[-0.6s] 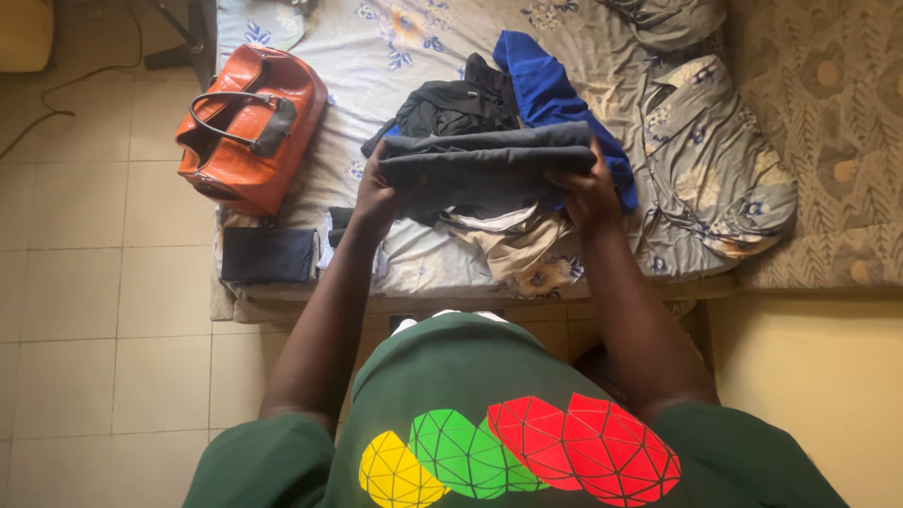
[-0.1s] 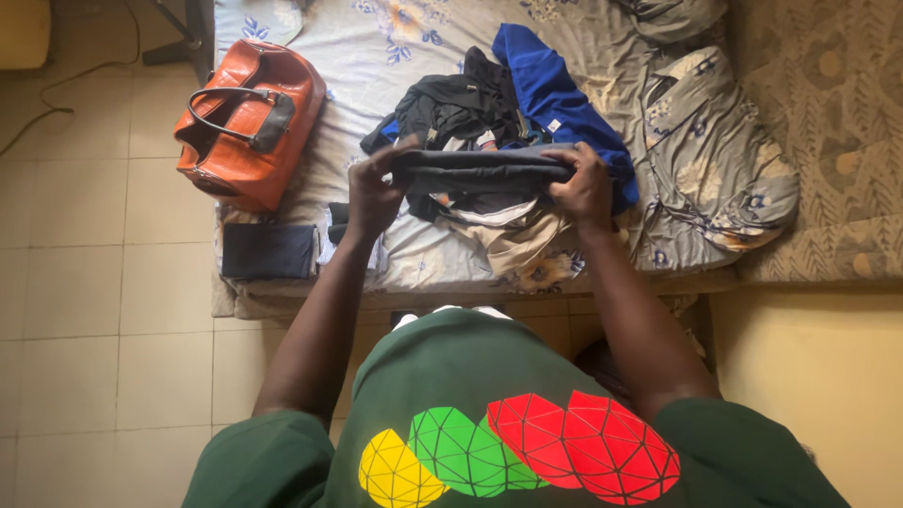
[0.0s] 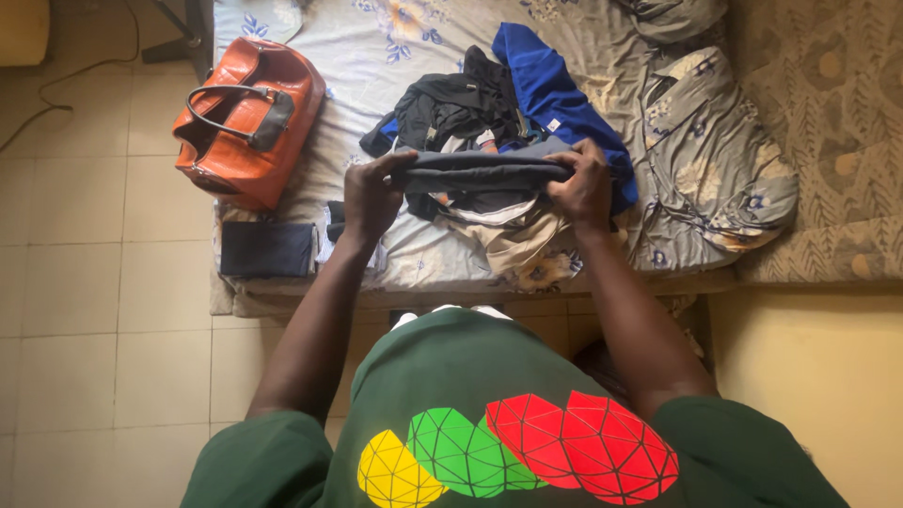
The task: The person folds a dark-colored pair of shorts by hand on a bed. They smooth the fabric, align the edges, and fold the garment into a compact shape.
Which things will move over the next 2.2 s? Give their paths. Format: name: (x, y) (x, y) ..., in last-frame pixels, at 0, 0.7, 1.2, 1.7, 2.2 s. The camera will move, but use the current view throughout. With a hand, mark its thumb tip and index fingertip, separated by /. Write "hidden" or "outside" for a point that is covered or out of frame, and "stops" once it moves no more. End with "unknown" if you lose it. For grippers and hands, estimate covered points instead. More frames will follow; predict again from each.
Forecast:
dark gray shorts: (481, 172) (484, 214) (428, 215) (346, 247) (307, 252)
left hand: (407, 169)/(416, 152) (487, 191)/(495, 173) (312, 146)/(381, 145) (293, 202)/(304, 205) (277, 245)/(248, 218)
right hand: (551, 179)/(549, 156) (475, 221)/(468, 192) (453, 221)/(440, 205) (375, 240)/(364, 231) (325, 248)/(299, 223)

